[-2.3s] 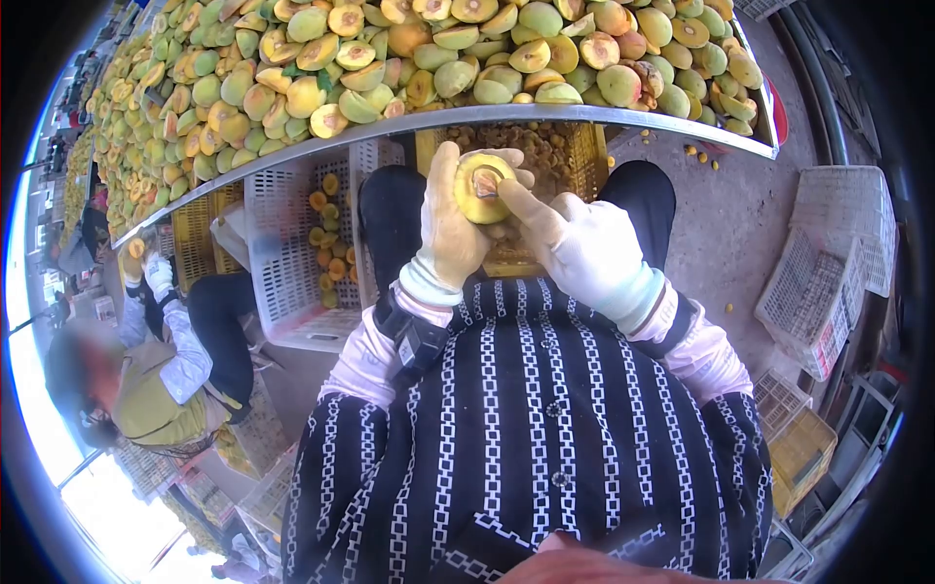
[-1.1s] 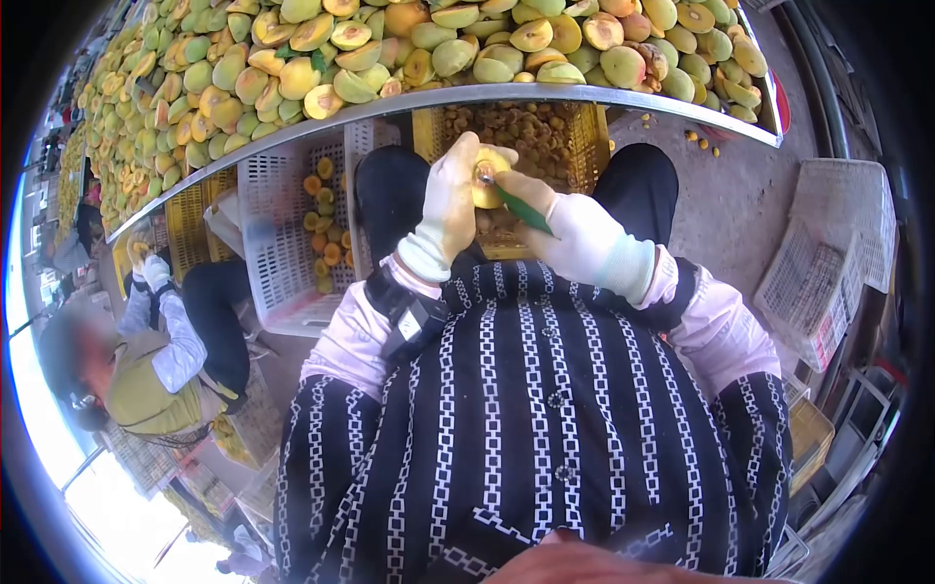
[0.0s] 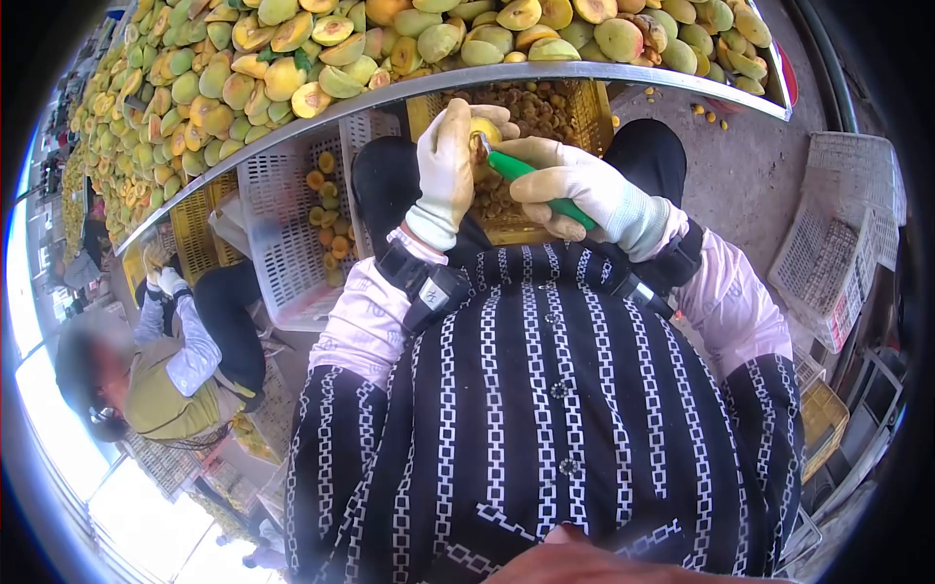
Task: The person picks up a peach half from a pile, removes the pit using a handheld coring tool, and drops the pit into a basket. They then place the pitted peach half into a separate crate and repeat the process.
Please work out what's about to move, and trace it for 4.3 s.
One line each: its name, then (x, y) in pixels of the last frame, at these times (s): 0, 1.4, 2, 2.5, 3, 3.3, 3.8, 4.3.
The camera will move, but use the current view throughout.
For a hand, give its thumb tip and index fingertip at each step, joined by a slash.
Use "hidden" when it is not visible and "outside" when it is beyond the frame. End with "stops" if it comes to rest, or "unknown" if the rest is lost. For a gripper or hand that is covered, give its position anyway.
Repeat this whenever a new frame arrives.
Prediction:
green-handled coring tool: (526, 177) (564, 142) (520, 189) (524, 198) (531, 177) (514, 184) (550, 170) (562, 181)
yellow-green peach half: (482, 146) (476, 147) (476, 156) (478, 169) (460, 166) (463, 172) (417, 153) (416, 155)
left hand: (454, 102)/(499, 115) (450, 107)/(499, 129) (441, 116)/(488, 121) (440, 116)/(492, 134) (438, 110)/(481, 139) (446, 120)/(480, 145) (376, 117)/(438, 113) (406, 129)/(445, 107)
right hand: (526, 187)/(499, 158) (565, 168)/(553, 123) (529, 205)/(502, 169) (544, 211)/(509, 181) (564, 183)/(523, 158) (567, 194)/(520, 171) (573, 182)/(536, 148) (570, 213)/(551, 164)

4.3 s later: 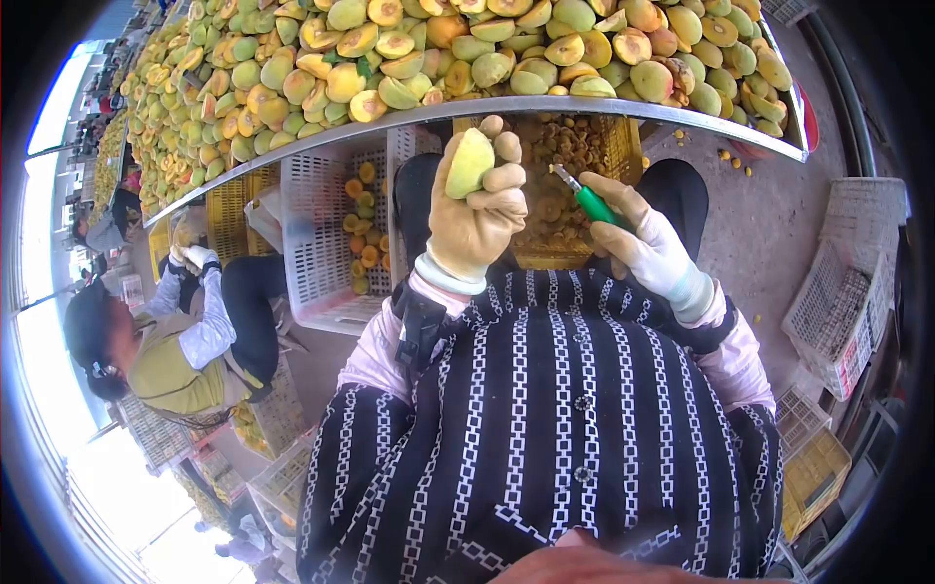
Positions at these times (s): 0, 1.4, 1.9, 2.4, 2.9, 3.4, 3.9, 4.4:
green-handled coring tool: (593, 203) (592, 194) (562, 196) (561, 201) (560, 183) (560, 184) (571, 197) (582, 194)
yellow-green peach half: (469, 162) (532, 152) (529, 159) (519, 156) (515, 142) (520, 161) hidden hidden
left hand: (463, 138)/(499, 123) (503, 152)/(512, 105) (514, 168)/(512, 109) (511, 181)/(508, 115) (495, 148)/(498, 95) (503, 145)/(518, 116) (353, 155)/(331, 142) (368, 92)/(380, 76)
right hand: (598, 231)/(584, 187) (593, 211)/(583, 159) (579, 226)/(556, 161) (564, 222)/(551, 162) (588, 201)/(555, 160) (601, 198)/(556, 160) (593, 210)/(563, 174) (589, 213)/(572, 167)

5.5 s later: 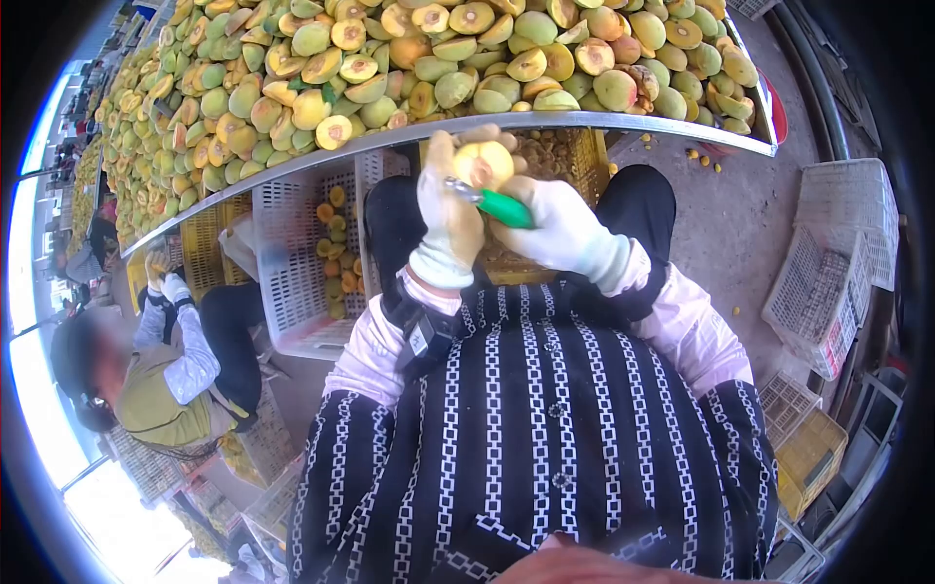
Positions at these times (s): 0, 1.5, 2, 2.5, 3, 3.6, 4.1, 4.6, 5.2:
green-handled coring tool: (503, 207) (524, 200) (516, 211) (520, 201) (538, 216) (545, 190) (521, 206) (557, 195) (571, 200)
yellow-green peach half: (482, 165) (487, 180) (497, 181) (500, 172) (514, 190) (456, 156) (476, 183) (293, 260) hidden
left hand: (441, 134)/(488, 136) (450, 142)/(494, 145) (454, 137)/(498, 150) (471, 123)/(507, 134) (505, 132)/(530, 159) (409, 134)/(453, 126) (434, 159)/(473, 155) (305, 243)/(283, 235) (332, 145)/(323, 141)
right hand: (496, 234)/(496, 212) (515, 224)/(530, 198) (516, 240)/(525, 215) (516, 237)/(515, 213) (537, 257)/(551, 261) (532, 214)/(543, 197) (511, 221)/(520, 201) (551, 209)/(561, 177) (568, 213)/(569, 178)

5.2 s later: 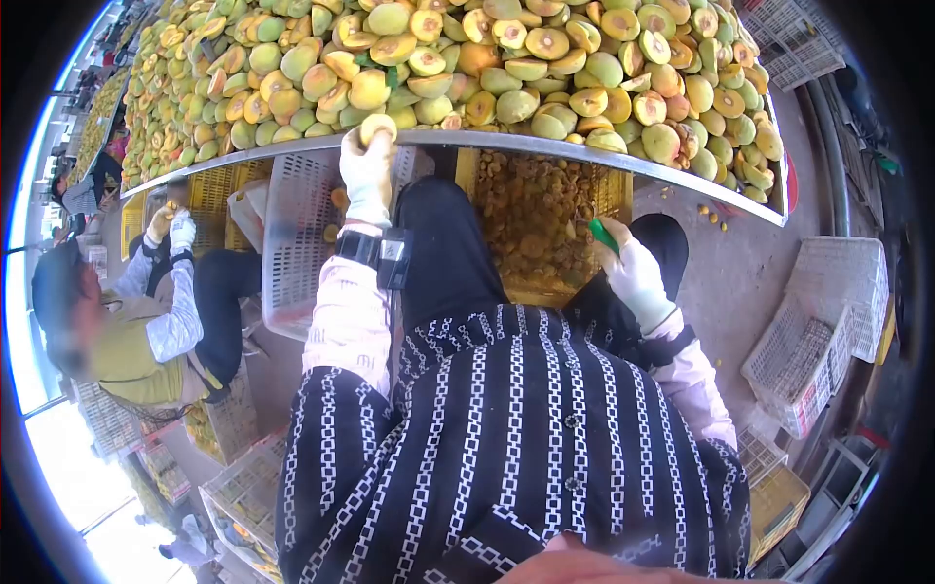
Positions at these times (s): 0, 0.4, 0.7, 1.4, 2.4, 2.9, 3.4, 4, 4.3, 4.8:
green-handled coring tool: (603, 235) (573, 214) (574, 221) (550, 246) (562, 241) (572, 232) (623, 252) (617, 278) (615, 258) (626, 272)
pale yellow peach half: (377, 130) (489, 168) (551, 194) (525, 199) (527, 202) (529, 201) (348, 208) hidden hidden hidden
left hand: (385, 131)/(374, 124) (452, 146)/(499, 137) (530, 166)/(564, 160) (515, 154)/(543, 195) (521, 155)/(544, 181) (499, 148)/(546, 180) (360, 201)/(346, 187) (450, 77)/(424, 57) (446, 67)/(418, 53) (455, 68)/(419, 52)
right hand: (599, 246)/(606, 215) (570, 238)/(573, 190) (588, 250)/(581, 202) (546, 266)/(542, 213) (569, 242)/(533, 218) (568, 248)/(558, 205) (629, 265)/(614, 228) (616, 292)/(609, 253) (617, 276)/(611, 233) (625, 287)/(622, 249)

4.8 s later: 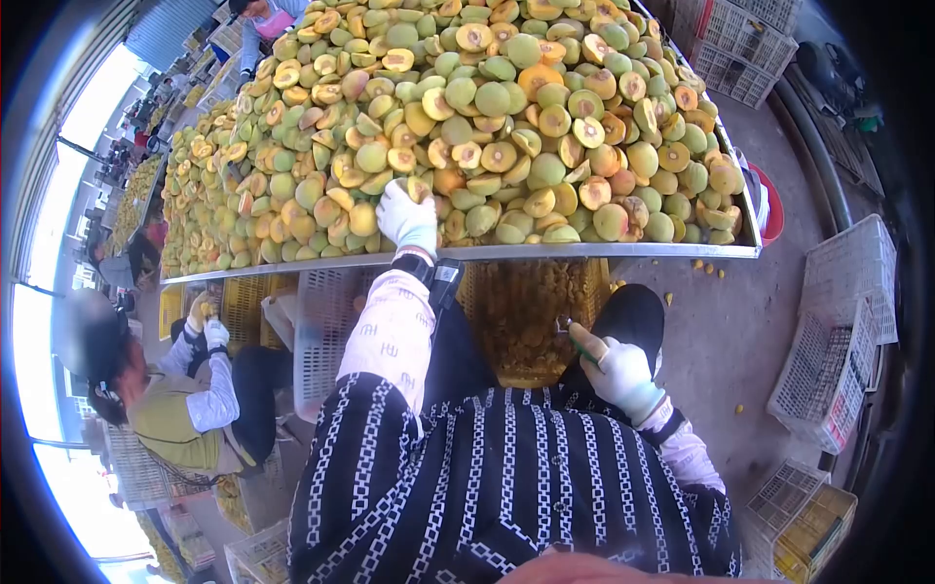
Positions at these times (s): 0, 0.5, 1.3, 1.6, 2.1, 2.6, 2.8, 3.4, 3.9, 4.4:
green-handled coring tool: (583, 347) (553, 312) (522, 318) (526, 324) (526, 321) (531, 333) (533, 351) (525, 320) (515, 329) (533, 312)
yellow-green peach half: (416, 190) (443, 213) (494, 297) (490, 298) (496, 296) (504, 309) (507, 316) (501, 299) (497, 302) (478, 277)
left hand: (428, 194)/(397, 184) (425, 210)/(441, 191) (466, 273)/(507, 262) (452, 269)/(495, 271) (462, 269)/(505, 263) (475, 268)/(517, 279) (499, 268)/(528, 301) (478, 272)/(510, 274) (477, 268)/(506, 280) (451, 253)/(486, 252)
right hand: (586, 361)/(574, 329) (551, 333)/(545, 292) (536, 342)/(508, 300) (533, 351)/(506, 307) (527, 345)/(513, 304) (545, 351)/(520, 311) (535, 366)/(517, 322) (525, 342)/(536, 321) (505, 359)/(507, 348) (517, 324)/(522, 335)

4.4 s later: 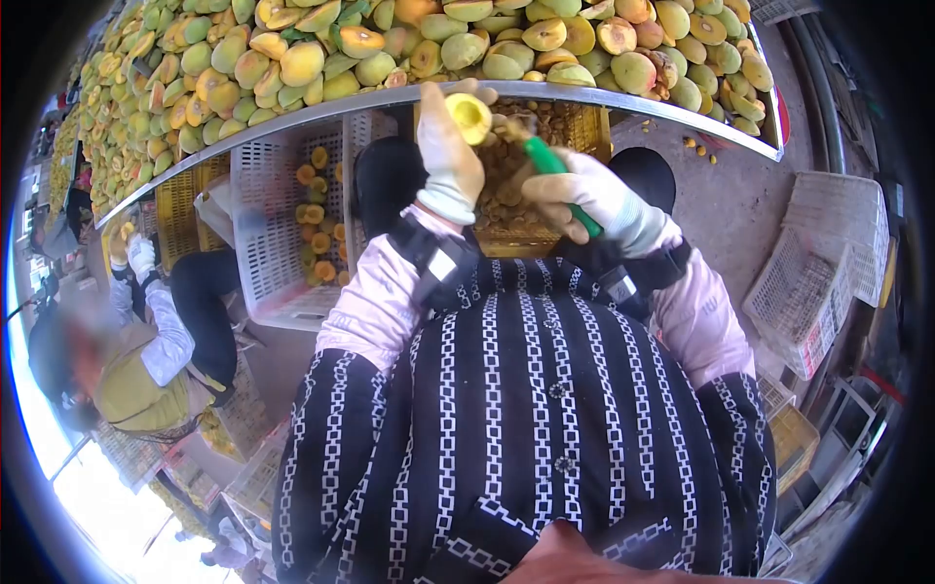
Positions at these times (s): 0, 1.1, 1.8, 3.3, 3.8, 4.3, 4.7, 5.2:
green-handled coring tool: (551, 166) (569, 186) (582, 217) (541, 191) (514, 203) (534, 184) (548, 198) (547, 191)
yellow-green peach half: (466, 118) (421, 162) hidden hidden hidden hidden hidden hidden
orange-yellow peach half: (301, 63) (301, 63) (300, 61) (531, 164) (510, 166) (522, 150) (531, 161) (529, 152)
left hand: (428, 87)/(475, 88) (395, 106)/(448, 140) (324, 71)/(292, 40) (484, 134)/(517, 108) (473, 111)/(515, 118) (490, 121)/(507, 106) (501, 138)/(514, 112) (496, 124)/(507, 102)
right hand: (528, 181)/(533, 196) (571, 203)/(583, 182) (577, 230)/(586, 199) (547, 220)/(561, 201) (517, 230)/(518, 204) (530, 217)/(544, 188) (551, 231)/(552, 202) (545, 211)/(558, 186)

